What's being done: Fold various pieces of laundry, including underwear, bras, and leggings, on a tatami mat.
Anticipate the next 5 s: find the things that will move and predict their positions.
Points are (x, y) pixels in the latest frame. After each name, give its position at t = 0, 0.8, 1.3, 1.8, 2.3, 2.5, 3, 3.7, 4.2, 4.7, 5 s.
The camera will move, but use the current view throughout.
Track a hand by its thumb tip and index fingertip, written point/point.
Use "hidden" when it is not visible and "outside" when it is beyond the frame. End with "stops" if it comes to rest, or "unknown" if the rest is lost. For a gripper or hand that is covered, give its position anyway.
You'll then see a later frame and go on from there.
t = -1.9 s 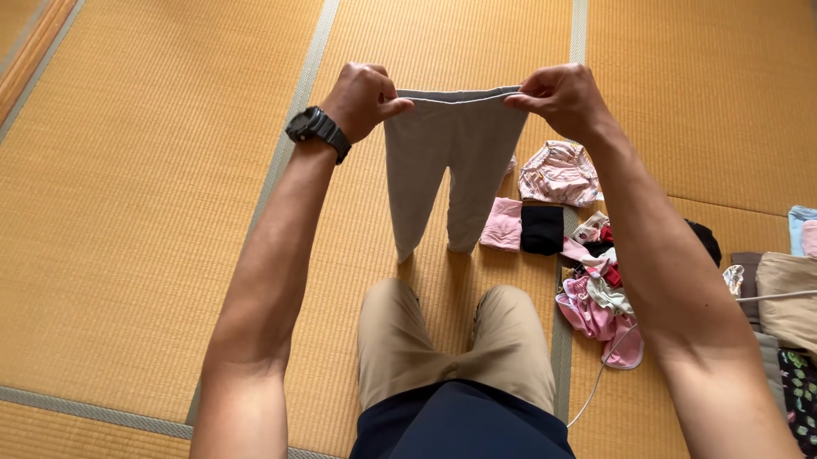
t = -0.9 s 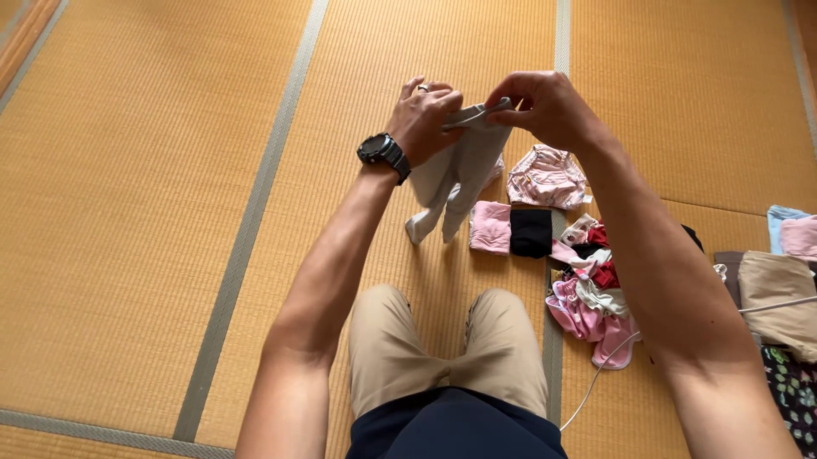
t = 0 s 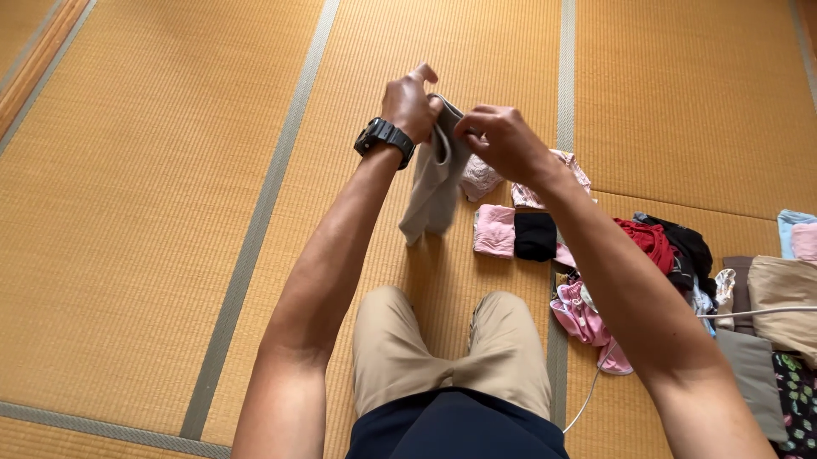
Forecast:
light gray leggings: (438, 168) (441, 169) (459, 164) (459, 148) (464, 145) (476, 146) (477, 185) (419, 247) (424, 220) (432, 242) (431, 255)
left hand: (437, 100)/(434, 81) (441, 105)/(434, 111) (429, 149)/(437, 175) (417, 158)/(420, 167) (451, 205)/(451, 196) (454, 240)/(450, 233) (384, 260)/(376, 257) (334, 254)/(329, 259) (414, 226)/(410, 211) (415, 255)/(416, 244) (400, 259)/(378, 259)
right hand: (460, 135)/(458, 133) (456, 137)/(461, 103) (458, 122)/(469, 115) (471, 102)/(481, 95) (475, 72)/(480, 75) (510, 54)/(507, 50) (533, 116)/(522, 105) (496, 226)/(500, 217) (439, 214)/(429, 222) (461, 241)/(465, 238) (439, 249)/(439, 246)

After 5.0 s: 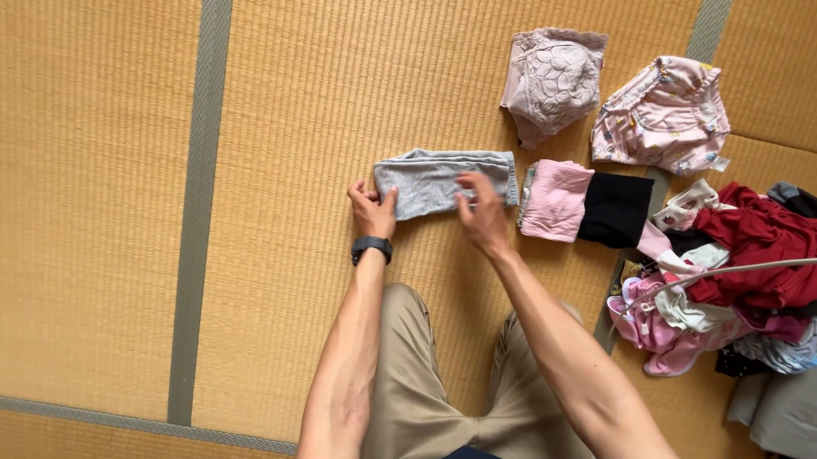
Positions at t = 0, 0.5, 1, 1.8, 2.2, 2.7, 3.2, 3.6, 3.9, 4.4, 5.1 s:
light gray leggings: (444, 181) (455, 187) (434, 174) (429, 163) (432, 167) (444, 164) (444, 200) (487, 239) (599, 248) (638, 192) (637, 185)
left hand: (395, 188)/(362, 179) (403, 205)/(393, 204) (418, 201)/(412, 192) (414, 191)/(386, 157) (411, 170)/(414, 166) (440, 168)/(433, 160) (443, 190)/(440, 180) (481, 205)/(477, 206) (584, 232)/(568, 214) (599, 202)/(602, 173) (604, 205)/(615, 168)
right hand: (457, 193)/(459, 182) (403, 208)/(416, 175) (417, 180)/(410, 176) (419, 180)/(423, 162) (420, 172)/(433, 159) (454, 150)/(448, 154) (452, 180)/(456, 186) (495, 218)/(491, 215) (606, 235)/(601, 233) (626, 202)/(654, 183) (623, 204)/(642, 173)

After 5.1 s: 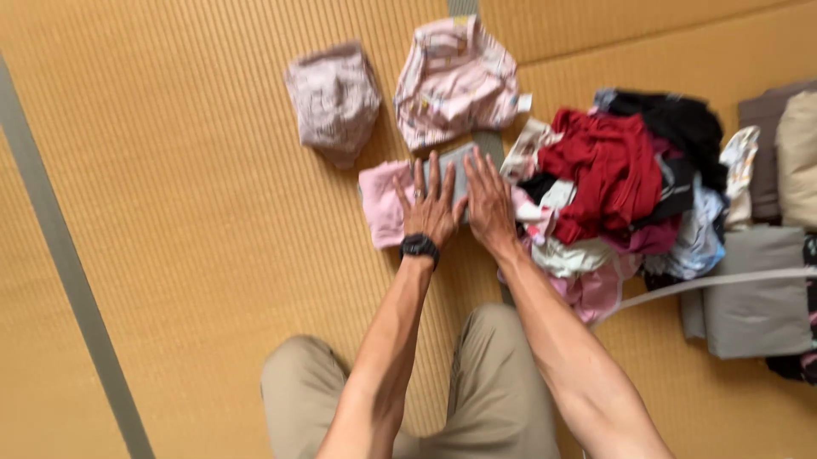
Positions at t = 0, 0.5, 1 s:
left hand: (464, 195)/(452, 159) (473, 216)/(445, 176) (557, 233)/(543, 194)
right hand: (471, 191)/(469, 156) (475, 208)/(484, 176) (571, 234)/(591, 216)

